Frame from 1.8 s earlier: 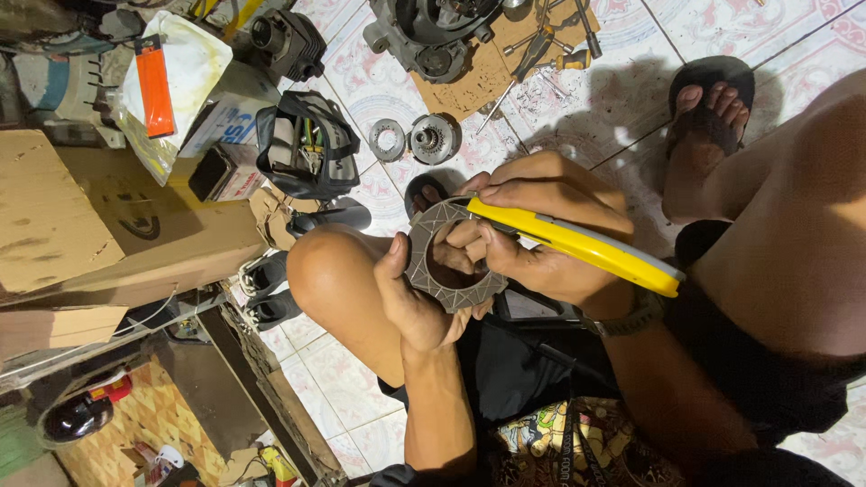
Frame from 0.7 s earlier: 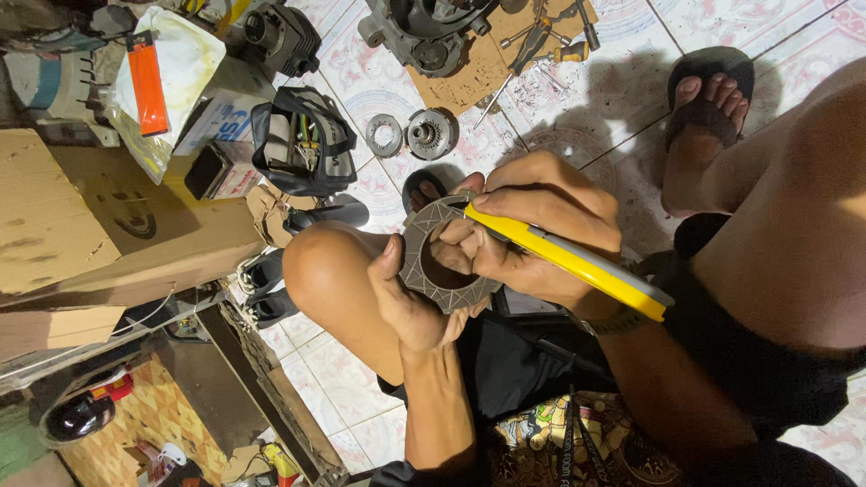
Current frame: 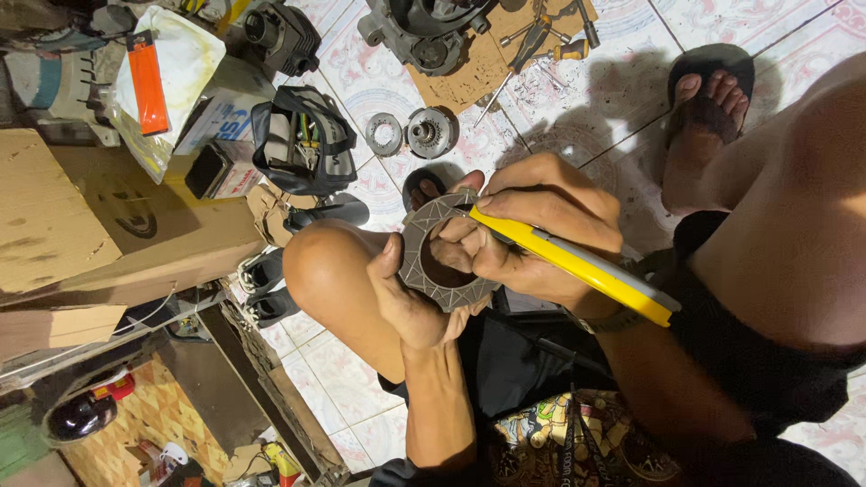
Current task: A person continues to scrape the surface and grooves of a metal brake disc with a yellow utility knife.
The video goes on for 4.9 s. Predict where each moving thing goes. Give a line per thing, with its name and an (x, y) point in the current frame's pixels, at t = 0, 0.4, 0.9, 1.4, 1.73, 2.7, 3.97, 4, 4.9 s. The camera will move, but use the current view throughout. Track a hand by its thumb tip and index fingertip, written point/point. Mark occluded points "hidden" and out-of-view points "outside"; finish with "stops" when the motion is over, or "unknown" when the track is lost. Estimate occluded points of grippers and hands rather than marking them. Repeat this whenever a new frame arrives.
grooved metal ring disc: (451, 252) (448, 254) (448, 252) (452, 251) (453, 255) (454, 257) (451, 254) (450, 254) (470, 261)
yellow utility knife: (572, 261) (571, 256) (562, 260) (571, 263) (569, 259) (570, 261) (603, 286) (602, 285) (617, 211)
left hand: (394, 246)/(469, 189) (394, 249)/(471, 189) (394, 249)/(471, 191) (397, 246)/(475, 190) (398, 251)/(468, 195) (397, 251)/(470, 195) (391, 256)/(468, 187) (391, 255)/(469, 186) (407, 253)/(511, 218)
right hand: (476, 231)/(482, 212) (475, 231)/(478, 208) (470, 232)/(472, 208) (474, 236)/(481, 214) (476, 233)/(478, 210) (473, 238)/(479, 212) (492, 257)/(501, 231) (496, 250)/(504, 223) (553, 162)/(555, 117)

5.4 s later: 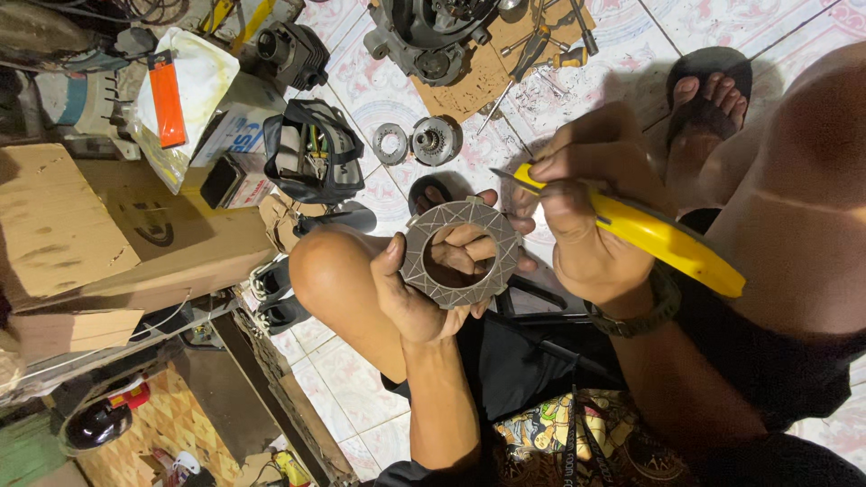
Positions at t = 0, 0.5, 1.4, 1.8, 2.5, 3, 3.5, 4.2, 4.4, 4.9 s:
grooved metal ring disc: (460, 253) (451, 221) (459, 218) stops
yellow utility knife: (629, 226) (555, 244) (520, 280) (512, 276) (505, 291) (504, 301) stops
left hand: (400, 246)/(492, 211) (379, 238)/(435, 174) (399, 242)/(437, 169) (411, 240)/(434, 163) (411, 244)/(431, 172) stops
right hand: (556, 202)/(544, 178) (474, 224)/(483, 197) (450, 248)/(460, 218) (439, 246)/(453, 216) (433, 257)/(450, 227) (436, 262)/(446, 237) (436, 261)/(452, 230) (436, 263)/(449, 237) stops

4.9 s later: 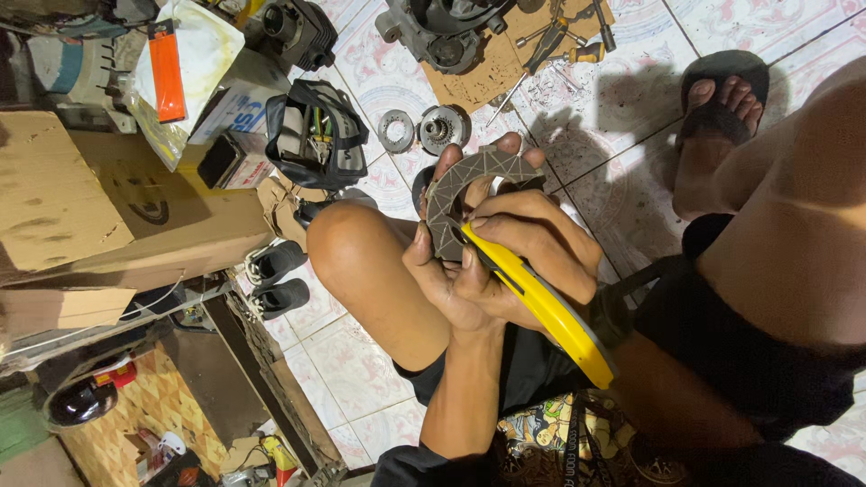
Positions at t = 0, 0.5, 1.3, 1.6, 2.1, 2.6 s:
yellow utility knife: (540, 298) (542, 297) (547, 291) (552, 289) (561, 285) (564, 282)
right hand: (467, 253)/(475, 227) (469, 255)/(475, 228) (471, 253)/(483, 225) (474, 252)/(487, 220) (482, 242)/(493, 216) (479, 242)/(494, 215)

